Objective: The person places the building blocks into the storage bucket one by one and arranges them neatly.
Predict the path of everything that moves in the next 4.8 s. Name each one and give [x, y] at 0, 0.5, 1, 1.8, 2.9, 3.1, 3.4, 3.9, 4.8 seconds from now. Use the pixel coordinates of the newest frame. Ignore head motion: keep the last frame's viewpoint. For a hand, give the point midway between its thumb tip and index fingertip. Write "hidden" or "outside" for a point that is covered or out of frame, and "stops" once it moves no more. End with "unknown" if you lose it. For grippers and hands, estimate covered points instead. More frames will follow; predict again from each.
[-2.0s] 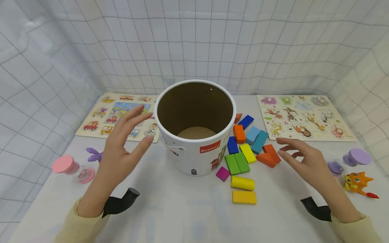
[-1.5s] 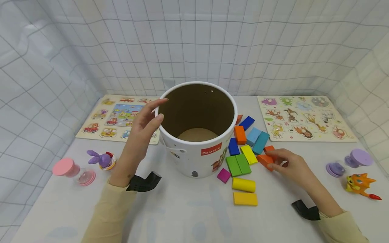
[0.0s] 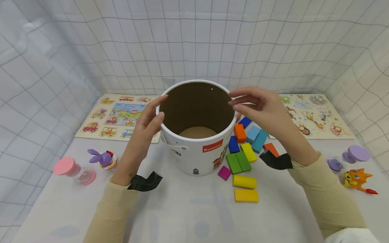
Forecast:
red-orange rectangular block: [271, 150] [271, 150] [278, 141] [199, 123] hidden hidden hidden hidden hidden
teal rectangular block: [260, 140] [260, 140] [260, 140] [260, 140] [258, 141] [259, 144] [265, 125] [207, 108] hidden
right hand: [228, 103] [267, 153] [274, 147] [209, 105] [251, 141] [250, 142] [256, 124] [200, 108] [239, 154]

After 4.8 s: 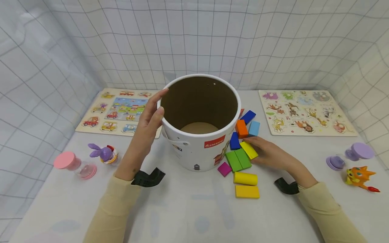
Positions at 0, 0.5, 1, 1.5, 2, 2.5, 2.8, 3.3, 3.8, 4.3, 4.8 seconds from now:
lemon yellow rectangular block: [249, 150] [259, 124] [212, 94] [192, 125] stops
yellow cylinder block: [246, 179] [246, 179] [246, 179] [246, 179] [244, 177] [252, 122] [214, 97] [204, 114] [193, 131] stops
golden yellow rectangular block: [247, 192] [247, 192] [247, 192] [247, 192] [247, 192] [247, 192] [247, 192] [247, 192] [247, 189] [235, 111] hidden
right hand: [240, 151] [251, 125] [210, 94] [247, 135] [240, 179] [247, 128] [218, 101] [249, 137] [243, 190] [234, 121] [242, 114]

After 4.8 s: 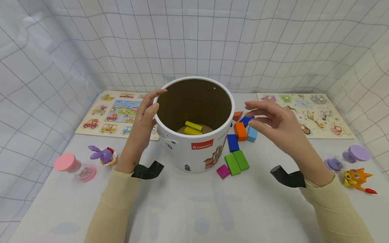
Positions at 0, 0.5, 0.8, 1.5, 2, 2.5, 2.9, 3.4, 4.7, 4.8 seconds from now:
green rectangular block: [241, 161] [241, 161] [242, 161] [218, 99] [195, 126] [195, 126] [195, 126] [195, 126] hidden hidden
green rectangular block: [232, 165] [232, 165] [232, 165] [232, 165] [232, 165] [232, 165] [233, 166] [212, 99] hidden hidden
right hand: [241, 117] [235, 160] [234, 162] [217, 102] [230, 105] [223, 166] [225, 167] [208, 102] [217, 173] [216, 174]

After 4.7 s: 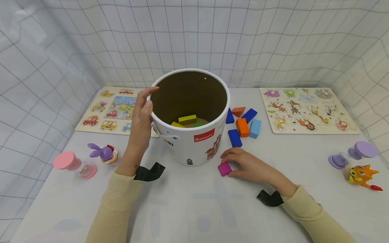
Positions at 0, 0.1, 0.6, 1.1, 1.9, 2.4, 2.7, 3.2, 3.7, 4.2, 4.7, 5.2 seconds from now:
magenta cube block: [225, 169] [224, 170] [215, 101] [207, 109] [194, 122] stops
dark blue rectangular block: [235, 138] [235, 138] [235, 138] [235, 138] [234, 140] [233, 144] [231, 146] [211, 101] hidden hidden hidden hidden
bright orange thick block: [243, 127] [243, 127] [243, 127] [243, 127] [243, 127] [243, 127] [243, 127] [243, 127] [243, 127] [237, 125] [239, 104] [203, 114]
right hand: [218, 170] [218, 171] [210, 107] [231, 101] [222, 146] [222, 144] [223, 145] [209, 96] [238, 111] [230, 124] [236, 96] [204, 93]

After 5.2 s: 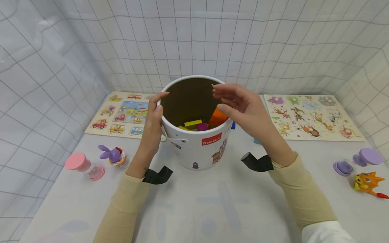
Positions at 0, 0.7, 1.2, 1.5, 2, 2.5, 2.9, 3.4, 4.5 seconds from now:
bright orange thick block: [218, 117] [201, 126] stops
light blue block: [257, 141] [257, 141] [256, 135] [245, 135] hidden hidden hidden hidden hidden
orange triangular block: [242, 117] [242, 117] [242, 117] [242, 117] [242, 117] [242, 117] [242, 117] [242, 117] [246, 127]
right hand: [212, 98] [250, 123] [246, 135] [240, 134] [225, 100] [229, 100] [241, 112] [238, 119] [235, 128]

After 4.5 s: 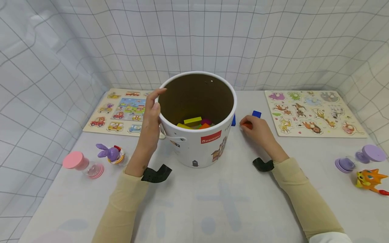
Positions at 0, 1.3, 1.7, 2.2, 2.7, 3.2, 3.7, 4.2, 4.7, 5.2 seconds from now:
orange triangular block: [246, 125] [240, 113] [217, 111] hidden hidden hidden hidden hidden hidden hidden
dark blue wedge block: [234, 121] [234, 121] [234, 121] [234, 121] [234, 121] [233, 120] [233, 119] [238, 113] [243, 103] [233, 103]
right hand: [235, 126] [238, 113] [210, 114] [205, 119] [240, 104] [222, 118] [223, 119] [230, 113] [235, 100] [227, 105]

